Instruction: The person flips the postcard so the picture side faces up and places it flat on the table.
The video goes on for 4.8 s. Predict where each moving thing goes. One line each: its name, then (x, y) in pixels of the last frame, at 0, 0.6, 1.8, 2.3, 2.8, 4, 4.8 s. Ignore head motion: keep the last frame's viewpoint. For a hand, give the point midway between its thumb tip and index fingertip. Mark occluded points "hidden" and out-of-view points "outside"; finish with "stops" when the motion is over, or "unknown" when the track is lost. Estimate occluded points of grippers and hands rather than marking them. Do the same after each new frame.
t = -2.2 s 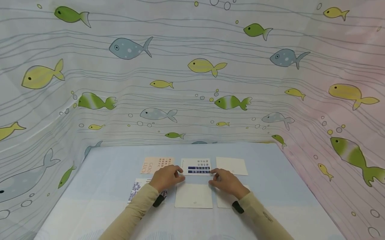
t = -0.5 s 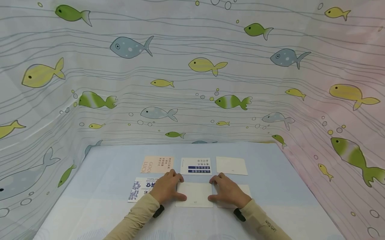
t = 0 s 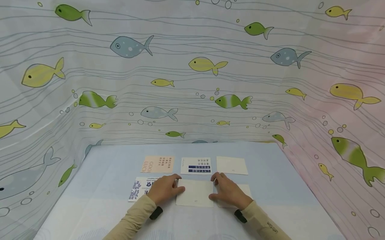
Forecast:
red MONEY postcard with white back: (195, 193) (196, 192) (197, 188) (198, 184) (199, 183) (196, 193) (196, 195)
left hand: (179, 185) (180, 185) (179, 180) (179, 179) (180, 182) (179, 203) (178, 206)
right hand: (207, 191) (209, 184) (209, 182) (209, 180) (210, 182) (208, 203) (207, 206)

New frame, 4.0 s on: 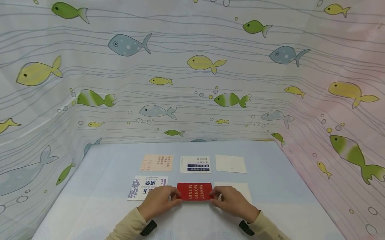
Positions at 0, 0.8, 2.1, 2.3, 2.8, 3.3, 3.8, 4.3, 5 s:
left hand: (178, 202) (176, 204) (176, 201) (176, 201) (176, 197) (180, 183) (193, 171) (205, 163) (215, 160)
right hand: (207, 201) (205, 205) (204, 203) (204, 202) (205, 199) (214, 186) (225, 176) (237, 170) (241, 166)

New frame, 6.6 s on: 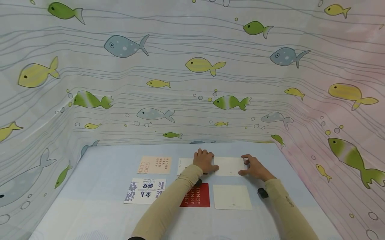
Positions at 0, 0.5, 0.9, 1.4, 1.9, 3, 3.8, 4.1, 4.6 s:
left hand: (213, 162) (213, 159) (214, 159) (214, 159) (215, 157) (218, 162) (220, 171) (219, 173) (219, 176)
right hand: (238, 166) (239, 164) (240, 160) (240, 162) (241, 159) (244, 160) (244, 171) (243, 174) (243, 177)

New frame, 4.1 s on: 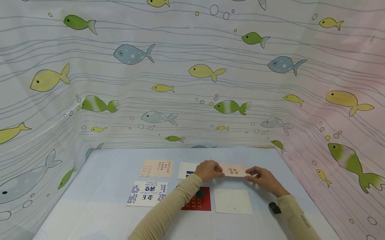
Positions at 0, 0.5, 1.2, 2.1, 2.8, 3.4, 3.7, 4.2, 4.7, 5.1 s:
left hand: (220, 175) (220, 178) (218, 182) (218, 181) (217, 179) (217, 178) (217, 178) (218, 174) (218, 178) (217, 185)

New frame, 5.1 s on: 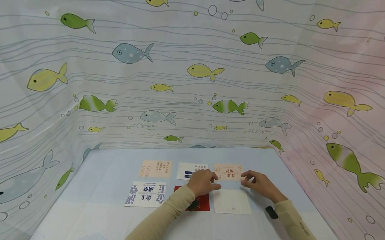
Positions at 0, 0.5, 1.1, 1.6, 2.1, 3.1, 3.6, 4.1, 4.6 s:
left hand: (216, 185) (216, 194) (216, 198) (216, 199) (216, 198) (214, 192) stops
right hand: (239, 181) (239, 184) (240, 189) (238, 196) (238, 198) (240, 198) (239, 196) (241, 192) (243, 194)

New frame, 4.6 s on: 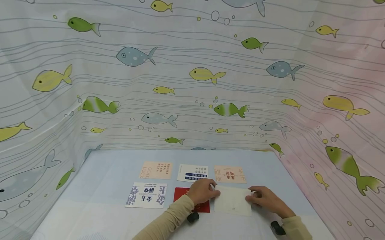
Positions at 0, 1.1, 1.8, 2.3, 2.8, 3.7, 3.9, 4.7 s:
white postcard with dark blue calligraphy: (233, 201) (232, 193) (233, 188) (234, 186) (236, 189) (238, 203) (238, 203) (236, 200)
left hand: (215, 192) (216, 188) (217, 185) (219, 188) (220, 195) (223, 210) stops
right hand: (243, 196) (245, 189) (246, 187) (246, 187) (248, 195) (250, 209) stops

